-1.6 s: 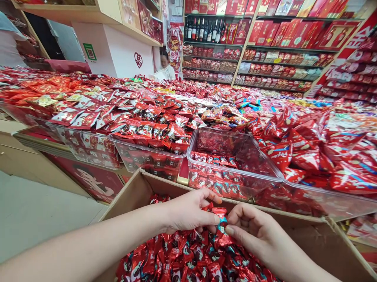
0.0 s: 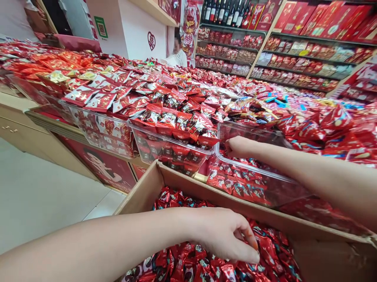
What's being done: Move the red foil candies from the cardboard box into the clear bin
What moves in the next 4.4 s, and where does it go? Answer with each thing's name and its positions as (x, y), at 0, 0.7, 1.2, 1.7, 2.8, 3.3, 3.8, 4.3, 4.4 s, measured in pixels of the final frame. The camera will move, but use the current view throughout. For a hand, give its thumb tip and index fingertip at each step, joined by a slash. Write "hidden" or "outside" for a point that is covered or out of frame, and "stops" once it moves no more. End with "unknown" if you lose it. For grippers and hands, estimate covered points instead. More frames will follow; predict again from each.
red foil candy: hidden hidden hidden (246, 227) (294, 210) hidden hidden hidden hidden
left hand: (263, 266)/(260, 260) (256, 272)/(255, 261) (243, 257)/(253, 249) (244, 178)/(272, 210) (255, 280)/(267, 257) outside/(261, 274) unknown
right hand: (226, 155)/(231, 154) (236, 164)/(242, 164) (234, 154)/(238, 153) (275, 230)/(269, 229) (283, 206)/(279, 198) (212, 155)/(213, 156) (215, 157)/(215, 157) (260, 202)/(259, 209) (263, 259)/(267, 272)

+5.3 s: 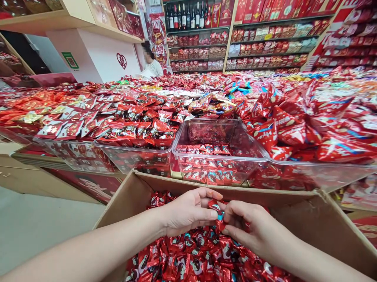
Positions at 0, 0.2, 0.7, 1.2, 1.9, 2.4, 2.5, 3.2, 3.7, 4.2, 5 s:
red foil candy: (218, 215) (217, 215) (217, 220) (225, 144) hidden hidden hidden hidden hidden hidden hidden
left hand: (223, 217)/(221, 200) (224, 222)/(222, 198) (217, 230)/(216, 204) (217, 267)/(228, 253) (211, 273)/(222, 268) (184, 264)/(191, 255) (186, 264)/(189, 257) (226, 238)/(222, 215) (216, 239)/(215, 215) (208, 244)/(222, 218) (201, 266)/(208, 243)
right hand: (226, 227)/(231, 231) (223, 223)/(229, 226) (222, 227)/(223, 226) (233, 132)/(222, 137) (218, 154)/(215, 155) (213, 219)/(217, 229) (227, 252)/(230, 263) (218, 226)/(224, 228) (222, 225)/(218, 218) (226, 239)/(204, 229) (210, 155)/(211, 153)

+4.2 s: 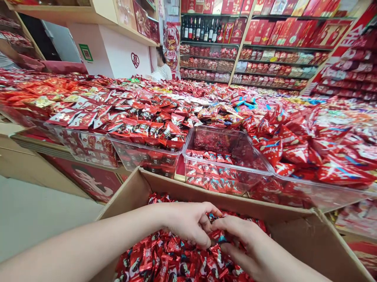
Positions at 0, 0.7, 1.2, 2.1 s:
left hand: (209, 250)/(223, 225) (199, 273)/(206, 250) (192, 268)/(193, 247) (181, 266)/(180, 258)
right hand: (228, 246)/(208, 234) (215, 162)/(215, 160) (220, 168)/(220, 166) (230, 275)/(227, 274)

